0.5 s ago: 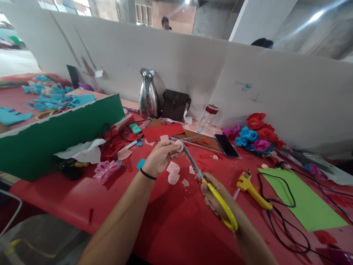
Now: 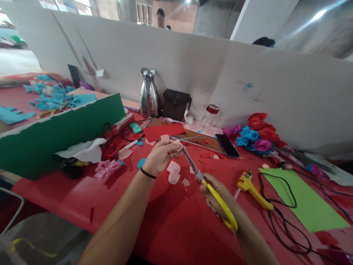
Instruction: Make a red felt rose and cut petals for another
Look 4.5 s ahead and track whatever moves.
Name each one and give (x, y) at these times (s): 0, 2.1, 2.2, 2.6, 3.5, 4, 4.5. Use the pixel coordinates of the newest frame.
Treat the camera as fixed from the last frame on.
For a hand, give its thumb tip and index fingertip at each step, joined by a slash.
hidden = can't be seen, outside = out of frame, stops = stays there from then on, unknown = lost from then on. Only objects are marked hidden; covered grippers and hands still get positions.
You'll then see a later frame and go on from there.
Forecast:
yellow-handled scissors: hidden (176, 240) (192, 232) (220, 200) (229, 214) stops
pink felt petal: (178, 145) hidden (102, 137) (176, 177) hidden hidden hidden

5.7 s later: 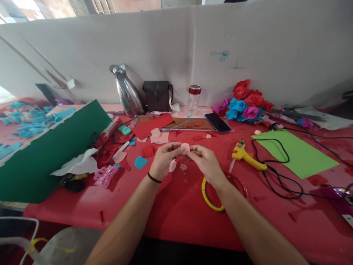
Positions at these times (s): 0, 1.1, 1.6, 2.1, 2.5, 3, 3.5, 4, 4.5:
right hand: (187, 152)/(185, 151) (187, 150)/(185, 149) (194, 152)/(186, 146) (189, 149)/(189, 150) (190, 148)/(190, 150) (189, 148)/(190, 150) stops

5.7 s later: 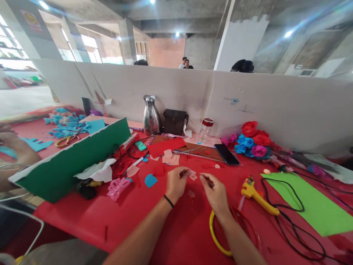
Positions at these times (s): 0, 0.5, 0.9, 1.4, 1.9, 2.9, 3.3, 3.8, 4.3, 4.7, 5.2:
pink felt petal: (191, 173) (198, 178) (198, 183) (196, 184) (196, 184) (195, 183) (198, 177) (202, 176) (180, 160) (187, 169) (186, 168)
crumpled white tissue: (98, 171) (98, 171) (98, 171) (114, 164) (138, 162) (104, 163) (102, 161) stops
tiny pink felt scrap: (191, 194) (191, 194) (191, 194) (191, 194) (191, 194) (191, 194) (191, 194) (191, 194) (191, 194) (192, 194) (204, 179)
left hand: (189, 173)/(192, 173) (193, 176)/(199, 178) (127, 176)/(126, 169) (111, 175)/(119, 171) (137, 178)/(146, 175) (107, 175)/(110, 170) (198, 175)/(199, 173) (201, 172)/(198, 174) (180, 158)/(176, 160) (186, 168)/(184, 168) (184, 168)/(184, 169)
right hand: (200, 177)/(198, 175) (199, 178)/(196, 179) (199, 180)/(197, 180) (198, 181)/(197, 181) (197, 182)/(197, 182) (196, 182)/(196, 181) (200, 179)/(199, 180) (202, 174)/(203, 177) (212, 177)/(209, 177) (195, 192)/(194, 192) (204, 181)/(203, 182)

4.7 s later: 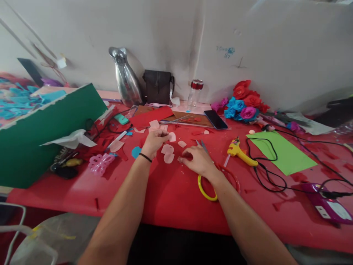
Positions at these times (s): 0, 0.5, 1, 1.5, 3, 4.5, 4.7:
pink felt petal: (172, 137) (172, 137) (182, 153) stops
tiny pink felt scrap: (180, 160) (191, 145) hidden hidden hidden hidden hidden
left hand: (172, 137)/(170, 137) (170, 137)/(171, 138) (180, 151)/(181, 154) (178, 146)/(183, 145) unknown
right hand: (182, 158)/(182, 158) (191, 147)/(190, 148) (195, 142)/(191, 135) (199, 143)/(192, 141) (189, 141)/(191, 143) (188, 141)/(188, 146) (197, 147)/(197, 152)

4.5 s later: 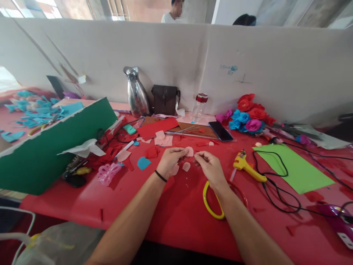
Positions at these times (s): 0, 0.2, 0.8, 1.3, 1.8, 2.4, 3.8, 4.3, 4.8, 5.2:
yellow-handled scissors: (210, 185) (210, 185) (219, 177) (216, 159) (208, 158) (241, 151) (241, 153) (214, 158) (211, 169) (209, 174)
pink felt petal: (189, 152) (188, 151) (176, 144) (177, 141) (177, 141) (186, 154) stops
small pink felt square: hidden hidden hidden hidden hidden (169, 141) hidden (177, 144) (177, 149) (177, 147)
left hand: (192, 150)/(189, 154) (189, 149)/(187, 151) (178, 144)/(176, 144) (177, 141)/(174, 143) (177, 141)/(176, 142) (176, 147)/(174, 152) unknown
right hand: (193, 154)/(194, 158) (203, 160)/(203, 164) (224, 191)/(225, 176) (213, 167)/(208, 159) (214, 155)/(203, 160) (236, 149)/(231, 150) (230, 153)/(226, 152) (209, 163)/(213, 154) (210, 175)/(211, 166) (186, 153)/(187, 153)

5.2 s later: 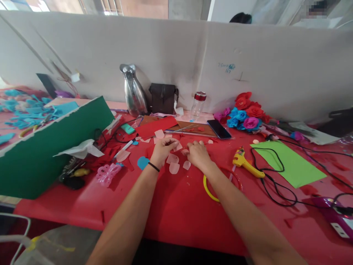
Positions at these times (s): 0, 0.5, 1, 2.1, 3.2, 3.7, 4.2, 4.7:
pink felt petal: (185, 152) (196, 152) (196, 154) (197, 155) (195, 154) stops
small pink felt square: (177, 146) (185, 152) (190, 153) (193, 155) stops
left hand: (179, 142)/(177, 144) (188, 150)/(189, 149) (194, 155)/(193, 146) (199, 158)/(197, 150) (197, 156)/(195, 150) (200, 156)/(197, 156) (195, 154)/(192, 155) (195, 154)/(191, 153)
right hand: (186, 151)/(187, 151) (193, 153)/(198, 148) (197, 153)/(195, 153) stops

